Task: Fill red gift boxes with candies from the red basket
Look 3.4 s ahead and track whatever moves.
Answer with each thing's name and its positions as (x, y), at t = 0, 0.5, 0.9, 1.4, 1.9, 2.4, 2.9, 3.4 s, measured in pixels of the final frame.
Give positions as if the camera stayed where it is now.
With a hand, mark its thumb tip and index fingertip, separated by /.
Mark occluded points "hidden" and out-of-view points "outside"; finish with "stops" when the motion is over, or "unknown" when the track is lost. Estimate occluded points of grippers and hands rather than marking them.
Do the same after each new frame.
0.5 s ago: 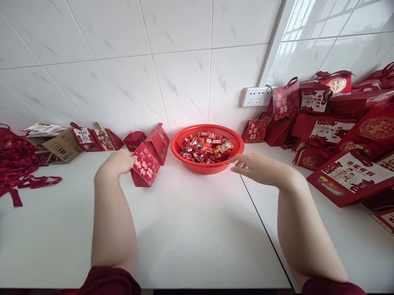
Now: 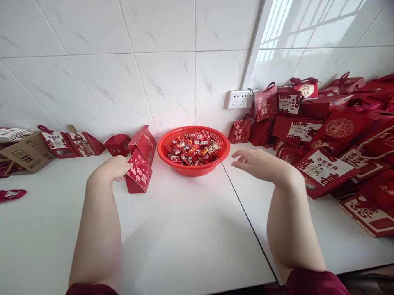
red floral gift box with folded top: (139, 172) (168, 185) (200, 195) (199, 193) (198, 193) (197, 196) (194, 198) (198, 202)
left hand: (136, 167)/(133, 170) (155, 177)/(138, 182) (194, 192)/(191, 191) (192, 190)/(185, 191) (190, 191)/(184, 190) (189, 189)/(183, 191) (186, 185)/(176, 189) (193, 222)/(196, 202)
right hand: (233, 162)/(232, 161) (224, 161)/(224, 163) (210, 185)/(204, 179) (257, 146)/(266, 142) (252, 149)/(256, 147) (227, 121)/(223, 117) (204, 176)/(197, 184) (213, 204)/(203, 198)

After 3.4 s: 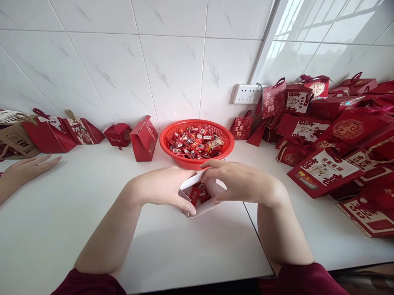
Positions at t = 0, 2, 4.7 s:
red floral gift box with folded top: (201, 194) (188, 183) (136, 166)
left hand: (197, 214)/(199, 195) (187, 192)/(194, 183) (148, 170)/(129, 179)

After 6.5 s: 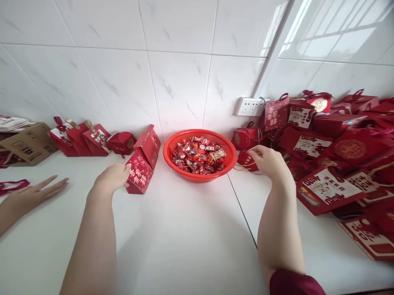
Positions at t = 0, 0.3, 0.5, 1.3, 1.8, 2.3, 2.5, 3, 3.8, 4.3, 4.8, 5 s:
red gift box with gold emblem and rope handles: (246, 138) (246, 138) (246, 138) (207, 218) (191, 222) (200, 216) (199, 215) (195, 212) (189, 219) (188, 221) (188, 220) (191, 220)
right hand: (252, 153)/(249, 154) (274, 147)/(272, 147) (248, 140)/(253, 142) (215, 192)/(215, 197) (208, 216)/(208, 213) (214, 202)/(217, 203) (215, 201)/(210, 202) (208, 205)/(201, 194) (198, 206)/(196, 213) (197, 234)/(200, 235) (192, 223)/(196, 227) (209, 162)/(212, 171)

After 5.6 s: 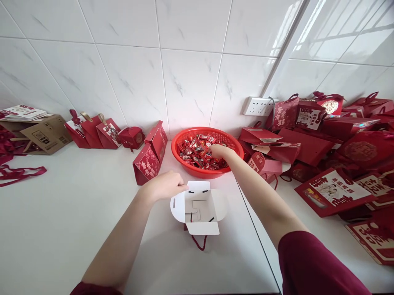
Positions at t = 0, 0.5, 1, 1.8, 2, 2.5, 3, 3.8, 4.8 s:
red gift box with gold emblem and rope handles: (199, 210) (199, 211) (200, 209) (200, 209) (200, 209) (202, 210) (201, 204) (200, 205) (200, 201)
red snack packet with black and white lettering: hidden hidden (197, 160) (197, 167) (198, 168) (228, 158) (211, 184) (198, 209) (198, 209)
left hand: (187, 189)/(173, 187) (190, 185)/(187, 188) (205, 170)/(202, 164) (204, 176)/(203, 165) (205, 177)/(203, 164) (196, 189)/(181, 192) (197, 179)/(189, 189) (195, 180)/(189, 191) (193, 181)/(185, 189)
right hand: (208, 157)/(209, 154) (209, 161)/(210, 153) (195, 162)/(198, 162) (202, 161)/(203, 167) (202, 160)/(202, 166) (233, 148)/(232, 152) (212, 179)/(209, 176) (206, 188)/(198, 193) (210, 163)/(212, 163)

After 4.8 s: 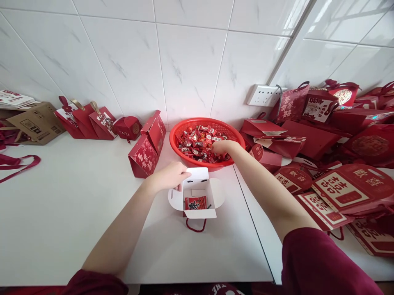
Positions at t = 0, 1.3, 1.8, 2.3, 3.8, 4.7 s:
left hand: (191, 176)/(183, 183) (190, 178)/(181, 185) (191, 177)/(180, 185) (191, 177)/(180, 182) (187, 182)/(182, 187) (185, 180)/(177, 187)
right hand: (209, 156)/(211, 156) (212, 166)/(207, 163) (202, 164)/(203, 165) (208, 169)/(205, 169) (217, 177)/(202, 174) (190, 147)/(189, 135)

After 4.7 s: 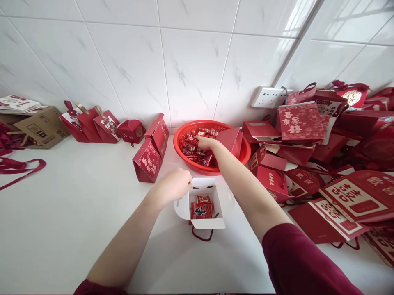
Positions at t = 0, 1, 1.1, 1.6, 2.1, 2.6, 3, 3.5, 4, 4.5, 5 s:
dark red candy packet with round white motif: hidden hidden hidden (202, 153) (211, 159) (231, 150) (229, 161) (206, 209) (206, 209) (206, 209) hidden
left hand: (191, 185)/(183, 193) (192, 183)/(183, 191) (192, 184)/(183, 191) (190, 184)/(183, 190) (194, 183)/(185, 190) (199, 177)/(184, 187) (192, 187)/(184, 194) (192, 187)/(182, 195) (199, 182)/(188, 191) (202, 180)/(192, 193) (199, 181)/(189, 191)
right hand: (194, 150)/(193, 138) (195, 158)/(189, 153) (195, 156)/(188, 150) (202, 156)/(199, 147) (219, 154)/(213, 156) (240, 146)/(233, 147) (237, 153)/(230, 156) (219, 185)/(211, 185) (231, 175)/(234, 181) (226, 188)/(225, 189) (223, 200)/(222, 195)

